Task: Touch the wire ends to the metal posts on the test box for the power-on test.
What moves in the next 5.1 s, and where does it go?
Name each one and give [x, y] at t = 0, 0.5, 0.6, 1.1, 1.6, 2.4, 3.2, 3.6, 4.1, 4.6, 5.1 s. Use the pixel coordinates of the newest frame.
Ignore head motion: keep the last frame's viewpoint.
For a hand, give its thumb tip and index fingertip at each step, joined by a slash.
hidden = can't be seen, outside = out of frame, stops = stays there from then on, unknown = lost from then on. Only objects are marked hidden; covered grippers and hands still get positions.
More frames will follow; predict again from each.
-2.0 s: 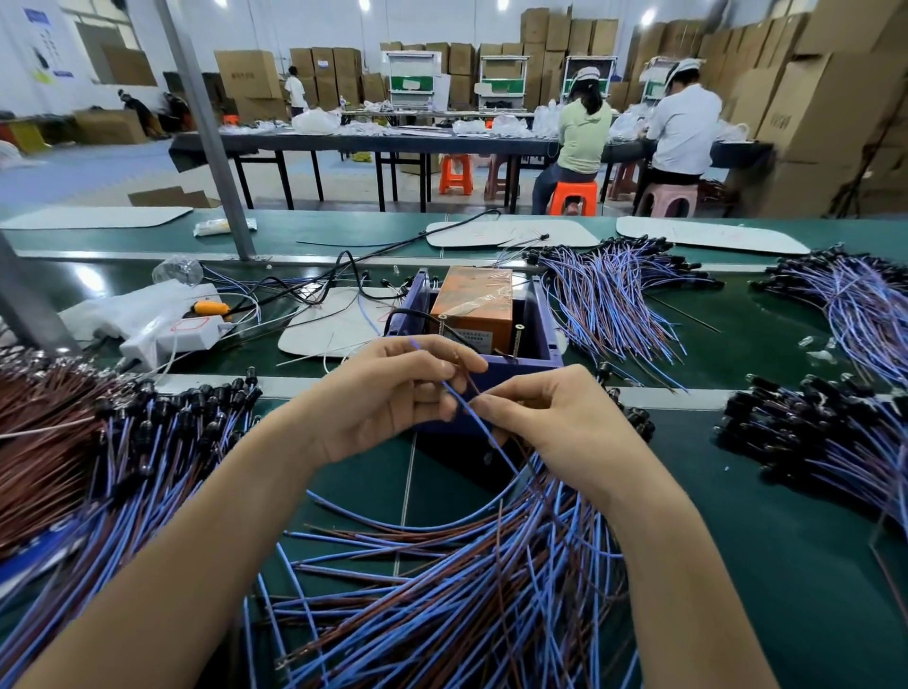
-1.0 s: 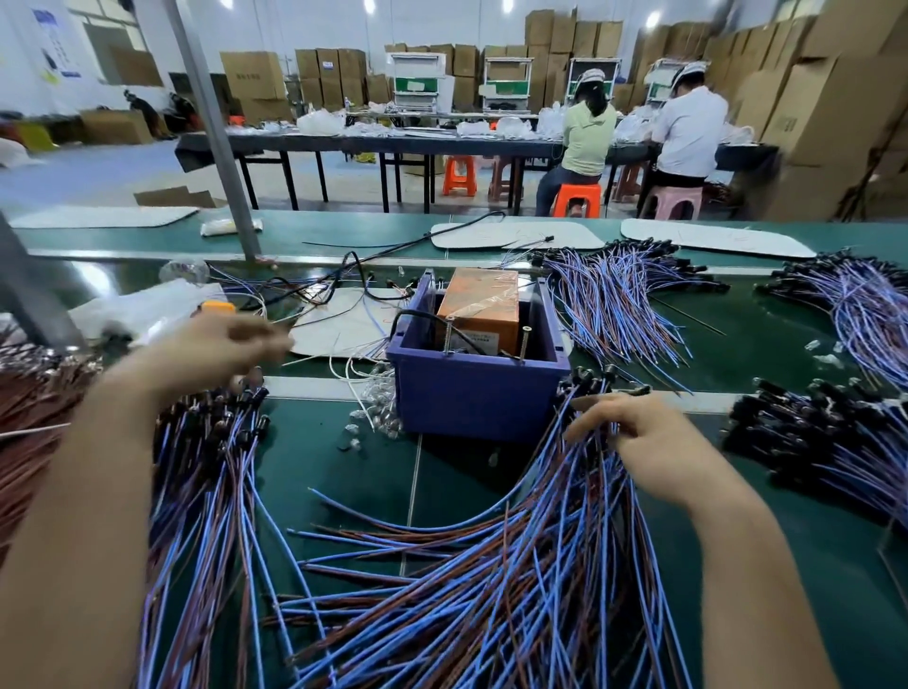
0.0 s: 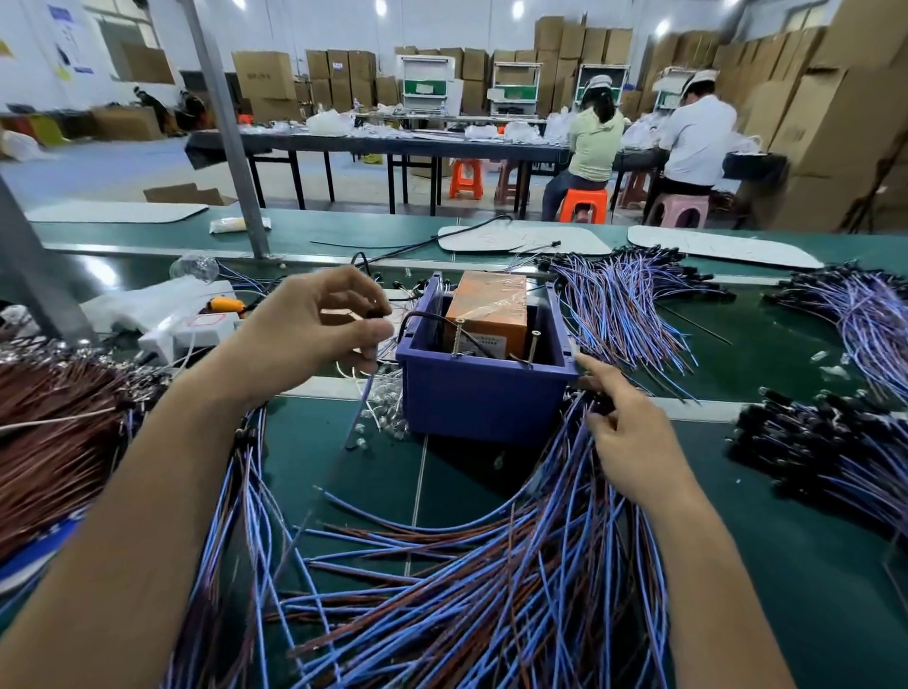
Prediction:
blue and brown wire lamp lead: [357, 415] [499, 316] [527, 363] [549, 458] [533, 467] [537, 463] [538, 462] [538, 465] [542, 458] [501, 475] [496, 496]
left hand: [396, 328]/[388, 316] [426, 332]/[412, 313] [435, 384]/[446, 379] [365, 432]/[383, 453] [510, 382]/[526, 375] [503, 373]/[512, 368] [503, 364]/[507, 361] [502, 360]/[493, 365] [521, 380]/[532, 368] [505, 373]/[507, 375] [452, 343]/[460, 345]
right hand: [590, 414]/[571, 348] [567, 305]/[477, 333] [592, 298]/[524, 306] [656, 299]/[593, 330] [512, 370]/[504, 409] [518, 368]/[504, 395] [505, 371]/[492, 393] [500, 366]/[490, 389] [516, 364]/[509, 382] [505, 365]/[497, 372] [560, 373]/[554, 369]

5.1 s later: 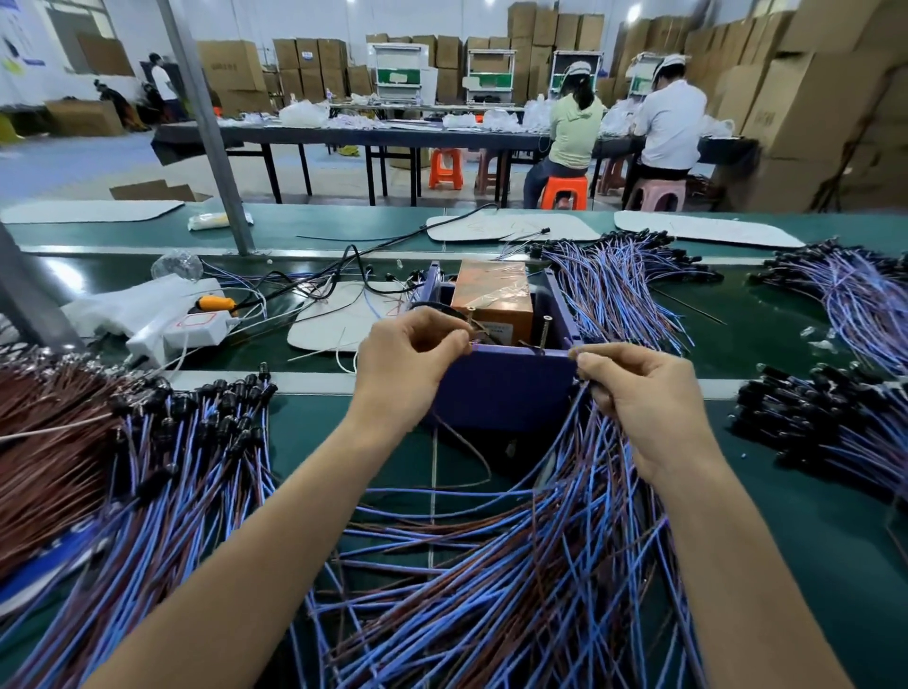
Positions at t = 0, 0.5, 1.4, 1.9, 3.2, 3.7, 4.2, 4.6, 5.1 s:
blue and brown wire lamp lead: [518, 483] [492, 470] [494, 472] [493, 472] [391, 291] hidden hidden hidden hidden
blue and brown wire lamp lead: hidden hidden hidden hidden hidden [250, 484] [256, 400] [540, 473] [532, 453]
left hand: [465, 332]/[474, 333] [442, 330]/[449, 329] [452, 329]/[456, 327] [453, 329]/[455, 326] unknown
right hand: [573, 357]/[570, 354] [554, 336]/[555, 339] [551, 336]/[552, 340] [552, 336]/[553, 340] [601, 362]/[597, 364] [639, 451]/[589, 422] [476, 421]/[419, 444] [515, 304]/[484, 320] [504, 357]/[464, 390]

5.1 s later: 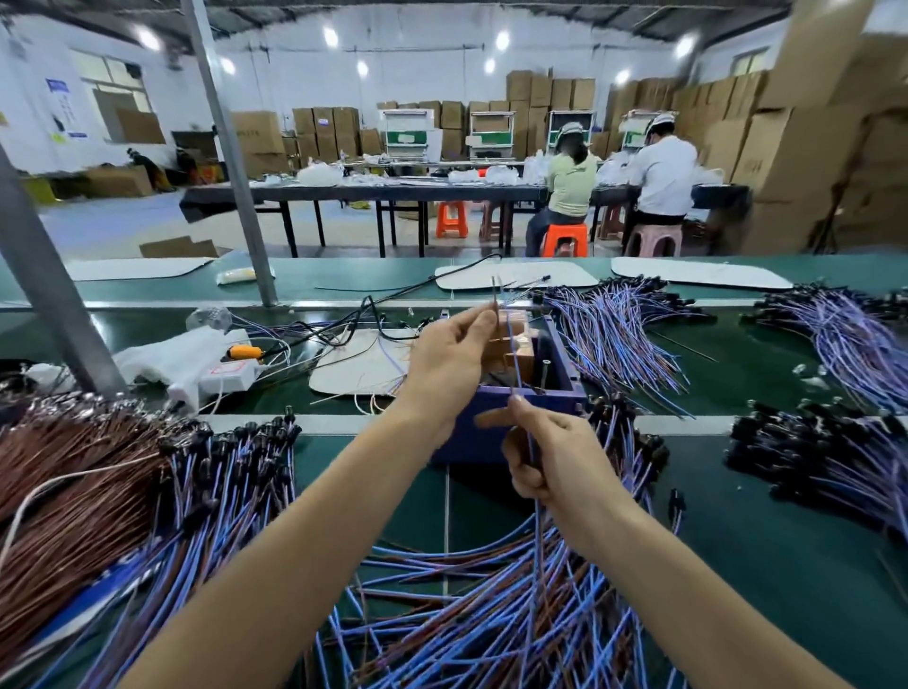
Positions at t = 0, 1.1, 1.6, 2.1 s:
blue and brown wire lamp lead: [536, 483] [509, 530] [516, 538] [524, 549]
left hand: [488, 316]/[507, 315] [459, 360]/[467, 388] unknown
right hand: [509, 397]/[475, 427] [562, 370]/[558, 371] unknown

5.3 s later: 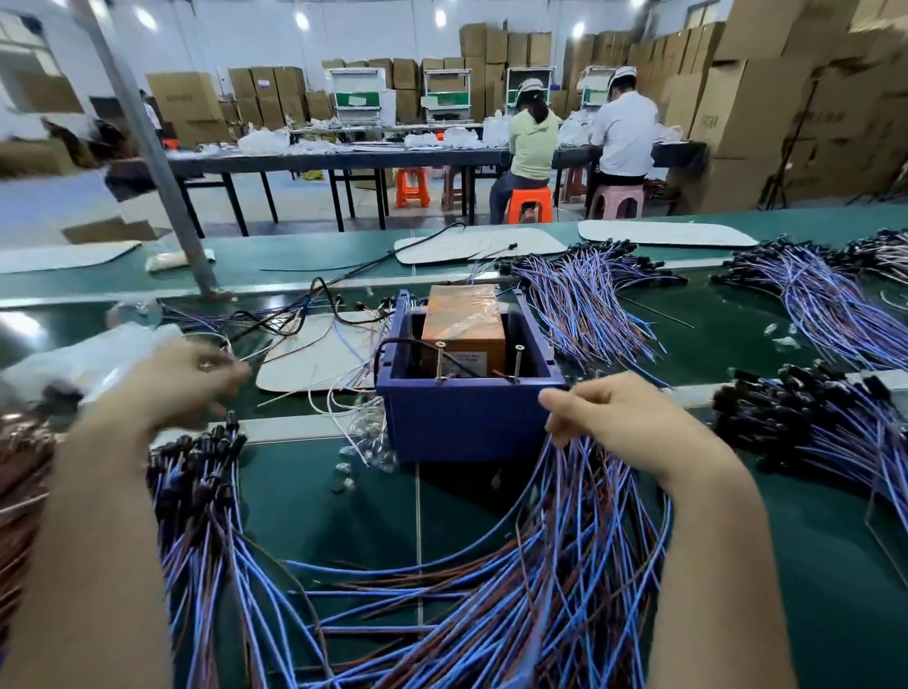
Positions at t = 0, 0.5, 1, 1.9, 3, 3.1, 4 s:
blue and brown wire lamp lead: hidden [239, 522] [396, 476] [549, 470] [519, 507] [510, 529] [519, 549]
left hand: [247, 362]/[244, 372] [244, 459]/[258, 435] [475, 355]/[472, 342] [479, 346]/[492, 330] [485, 364]/[513, 383] [481, 364]/[508, 387] [424, 355]/[416, 368]
right hand: [537, 387]/[545, 431] [528, 388]/[529, 420] [481, 312]/[421, 362] [541, 275]/[520, 365] [534, 328]/[522, 328] [551, 334]/[533, 329] [542, 358]/[541, 362]

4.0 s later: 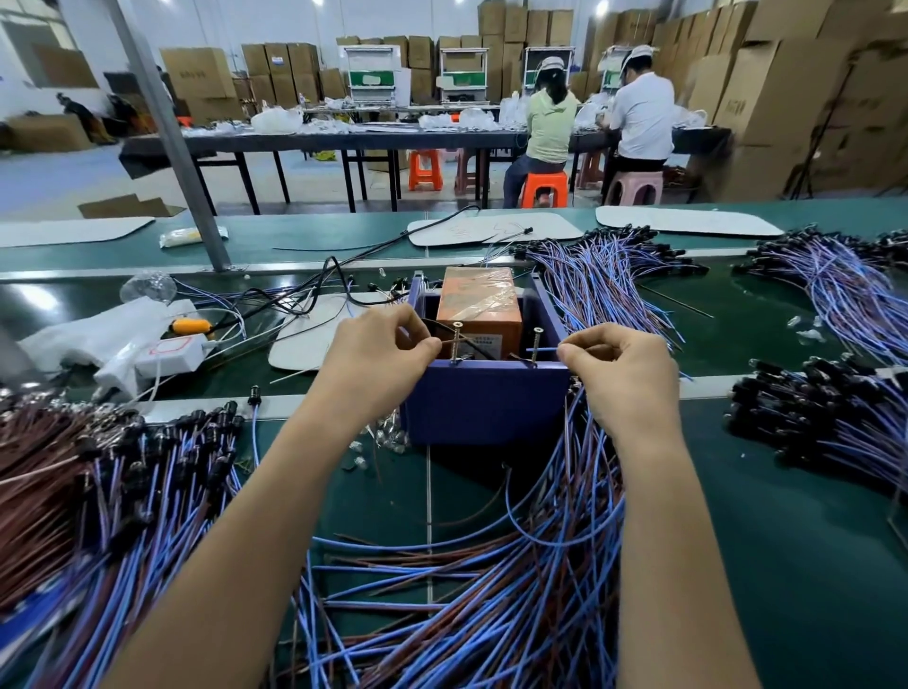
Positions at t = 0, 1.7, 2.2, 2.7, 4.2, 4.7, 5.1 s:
blue and brown wire lamp lead: [532, 533] [541, 450] [366, 268] [574, 473] hidden hidden hidden
blue and brown wire lamp lead: hidden hidden [308, 565] [308, 565] [545, 373] [545, 467] [545, 489]
left hand: [440, 335]/[431, 348] [463, 256]/[486, 272] unknown
right hand: [560, 342]/[560, 346] [486, 360]/[481, 354] [526, 405]/[532, 407] [626, 395]/[581, 394] [627, 275]/[612, 280] [464, 365]/[474, 387] [510, 344]/[514, 345]

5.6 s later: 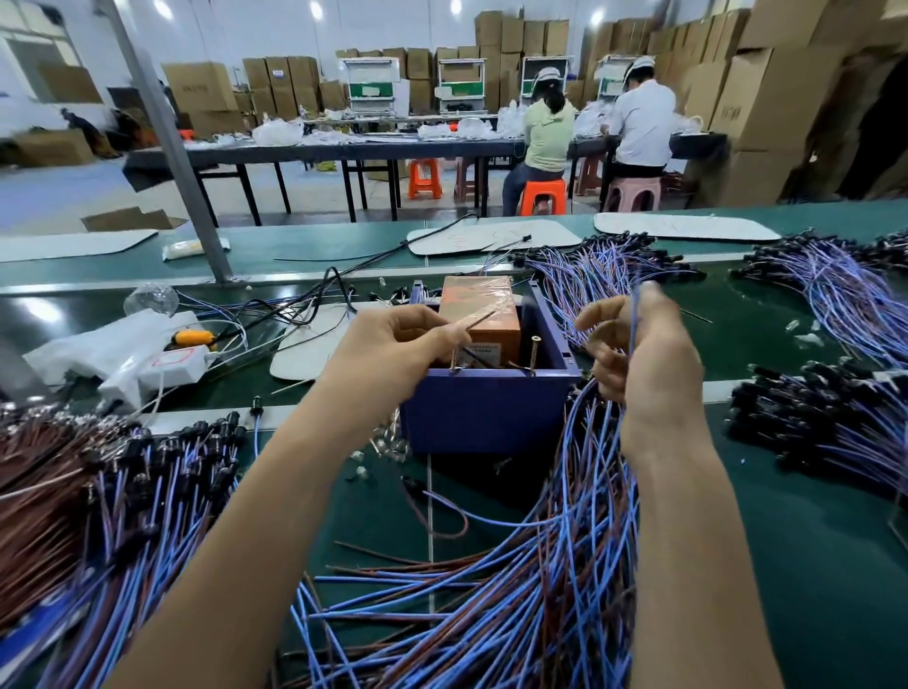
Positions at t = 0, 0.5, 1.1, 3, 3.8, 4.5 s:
blue and brown wire lamp lead: [553, 519] [541, 531] [540, 533] [568, 485] hidden hidden
blue and brown wire lamp lead: [258, 455] [258, 455] [258, 455] [258, 455] [269, 507] [521, 363]
left hand: [459, 331]/[466, 345] [434, 342]/[435, 354] [432, 343]/[428, 353] [250, 351]/[248, 342] [287, 418]/[292, 417] [482, 301]/[500, 463]
right hand: [631, 281]/[577, 326] [558, 348]/[563, 365] [549, 354]/[554, 364] [591, 411]/[558, 397] [583, 381]/[566, 383] [535, 276]/[500, 312]

